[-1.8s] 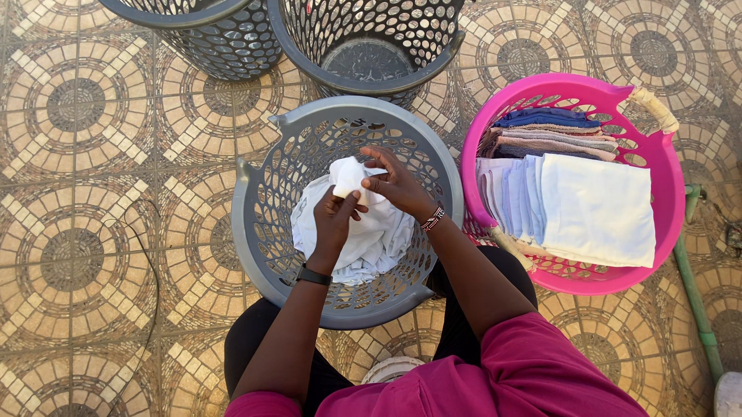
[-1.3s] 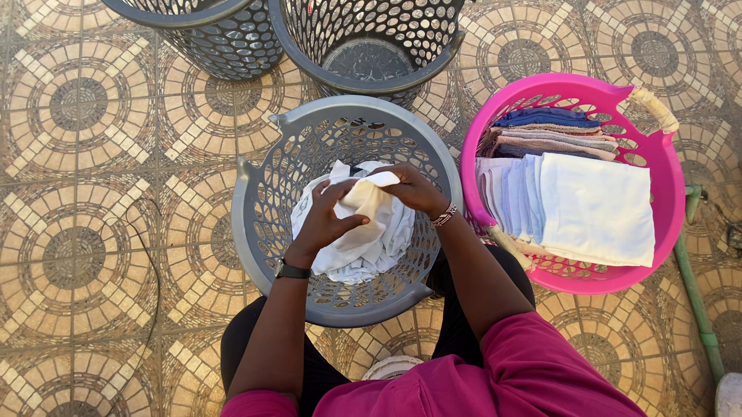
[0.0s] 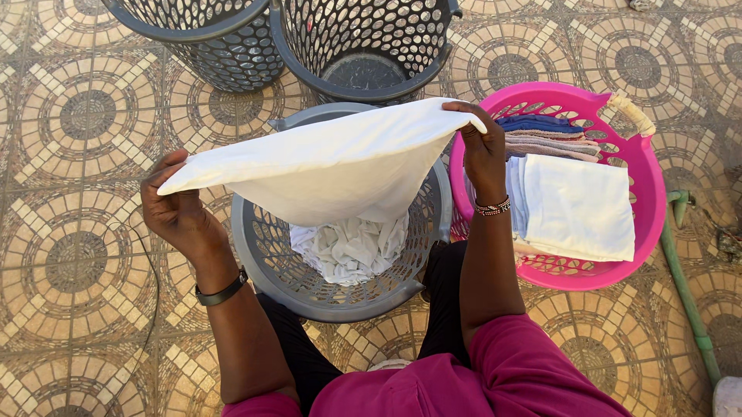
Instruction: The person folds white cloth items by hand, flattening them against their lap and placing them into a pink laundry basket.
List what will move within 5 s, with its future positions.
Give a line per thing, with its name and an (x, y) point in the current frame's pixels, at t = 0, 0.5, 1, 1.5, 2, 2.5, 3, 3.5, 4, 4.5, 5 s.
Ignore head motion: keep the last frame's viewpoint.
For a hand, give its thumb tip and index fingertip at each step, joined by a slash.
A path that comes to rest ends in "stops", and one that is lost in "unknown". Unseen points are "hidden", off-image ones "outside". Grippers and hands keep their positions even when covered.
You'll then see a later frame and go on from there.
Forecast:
white cloth: (330, 164) (341, 180) (332, 182) (336, 165) (339, 168) (317, 177) (320, 179) (326, 168) (325, 168) (333, 184) (333, 193)
left hand: (184, 172)/(181, 180) (285, 194)/(278, 174) (243, 183)/(245, 165) (246, 180)/(245, 174) (248, 173)/(249, 170) (213, 176)/(218, 176) (217, 179)/(213, 182) (237, 177)/(215, 163) (236, 175)/(223, 173) (229, 202)/(218, 200) (242, 172)/(241, 172)
right hand: (471, 120)/(450, 113) (415, 146)/(400, 137) (435, 135)/(419, 126) (438, 124)/(428, 127) (439, 121)/(432, 123) (414, 144)/(409, 149) (426, 136)/(422, 142) (420, 139)/(434, 111) (426, 131)/(428, 124) (436, 147)/(439, 146) (410, 136)/(413, 142)

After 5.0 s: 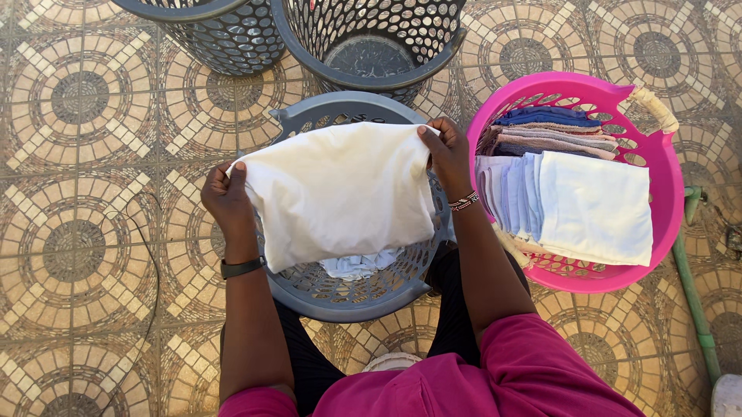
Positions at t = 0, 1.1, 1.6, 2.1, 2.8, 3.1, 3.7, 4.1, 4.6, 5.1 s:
white cloth: (339, 192) (350, 212) (317, 159) (361, 222) (346, 180) (365, 205) (379, 185) (345, 221) (337, 200) (358, 190)
left hand: (241, 169)/(240, 169) (247, 180)/(247, 181) (346, 182)/(337, 174) (345, 198)/(346, 196) (308, 183)/(291, 161) (329, 197)/(314, 176) (361, 224)/(362, 198) (304, 199)/(312, 196) (292, 179)/(299, 168) (323, 191)/(298, 156)
right hand: (423, 133)/(425, 139) (447, 136)/(449, 137) (357, 179)/(349, 178) (364, 199)/(359, 154) (381, 179)/(386, 173) (391, 176)/(401, 168) (423, 158)/(435, 142) (442, 139)/(377, 152) (374, 173)/(370, 169) (385, 160)/(404, 145)

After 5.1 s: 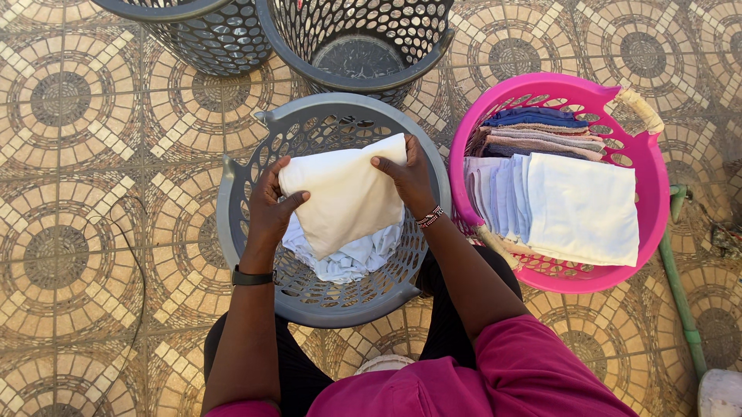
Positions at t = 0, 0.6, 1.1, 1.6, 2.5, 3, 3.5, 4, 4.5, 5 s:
white cloth: (345, 195) (326, 210) (341, 210) (353, 187) (355, 167) (338, 178) (326, 197) (326, 190) (309, 170) (329, 178)
left hand: (310, 197)/(284, 161) (294, 194)/(287, 190) (288, 184)/(286, 185) (316, 195)/(305, 175) (355, 215)/(334, 173) (377, 216)/(375, 206) (389, 218)/(333, 173) (314, 187)/(306, 168) (241, 168)/(249, 155) (331, 197)/(320, 165)
right hand: (373, 164)/(391, 148) (367, 207)/(363, 186) (383, 163)/(382, 163) (407, 132)/(376, 148) (388, 150)/(349, 151) (405, 163)/(375, 163) (362, 168)/(322, 168) (343, 185)/(318, 177) (359, 159)/(345, 164) (341, 189)/(330, 182)

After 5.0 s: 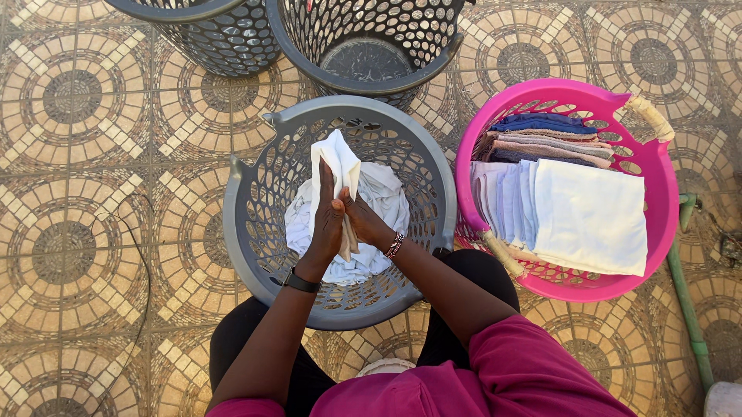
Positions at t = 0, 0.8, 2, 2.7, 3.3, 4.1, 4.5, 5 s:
white cloth: (335, 180) (333, 188) (321, 194) (326, 190) (328, 201) (388, 207) (661, 151) (622, 222)
left hand: (337, 199)/(326, 166) (326, 199)/(329, 191) (310, 199)/(302, 193) (311, 198)/(299, 174) (317, 205)/(310, 176) (361, 222)/(362, 206) (588, 198)/(614, 197) (567, 256)/(580, 251)
right hand: (347, 191)/(336, 184) (341, 188)/(336, 181) (352, 187)/(342, 163) (354, 172)/(359, 157) (354, 187)/(357, 179) (417, 182)/(416, 175) (721, 198)/(731, 205) (680, 275)/(673, 260)

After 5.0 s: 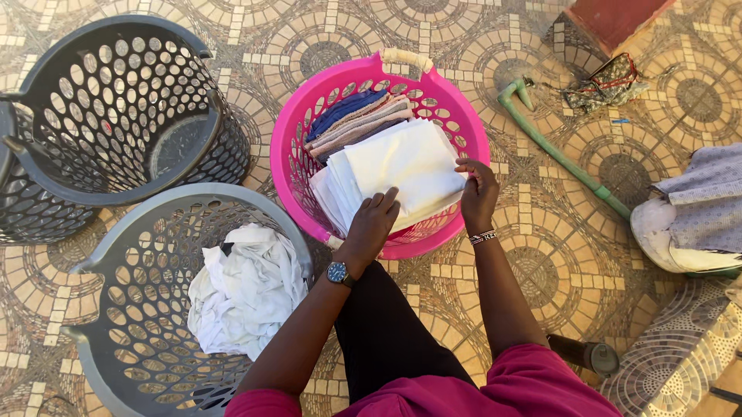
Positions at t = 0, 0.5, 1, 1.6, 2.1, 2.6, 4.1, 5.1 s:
white cloth: hidden hidden hidden hidden hidden (264, 304) (192, 312) (83, 379)
left hand: (392, 220)/(397, 209) (405, 211)/(373, 166) (402, 214)/(360, 168) (219, 316)/(212, 299) (142, 327)/(135, 317) (184, 330)/(166, 316) (235, 320)/(227, 307) outside
right hand: (471, 181)/(456, 175) (387, 186)/(385, 160) (413, 142)/(413, 128) (376, 232)/(373, 225) (240, 314)/(232, 309) (281, 321)/(281, 319) (175, 303)/(175, 304) (198, 341)/(186, 327)

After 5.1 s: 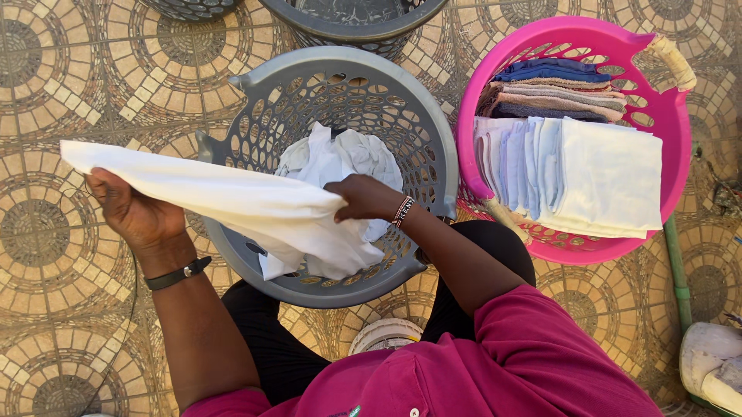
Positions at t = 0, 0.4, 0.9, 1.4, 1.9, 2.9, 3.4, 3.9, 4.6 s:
white cloth: (243, 203) (237, 169) (307, 167) (346, 165) (344, 169) (314, 172) (315, 175) (285, 162) (368, 143)
left hand: (111, 178)/(104, 165) (84, 170)/(73, 154) (252, 158)/(248, 156) (314, 182)/(311, 184) (324, 167)/(307, 142) (288, 163)/(284, 154) (313, 166)/(303, 155) (164, 144)/(146, 152) (243, 198)/(240, 189)
right hand: (339, 225)/(331, 206) (393, 141)/(379, 127) (345, 178)/(341, 150) (367, 134)/(366, 142) (355, 149)/(357, 153) (335, 162)/(331, 162) (327, 191)/(320, 155) (383, 147)/(378, 119) (531, 80)/(529, 69)

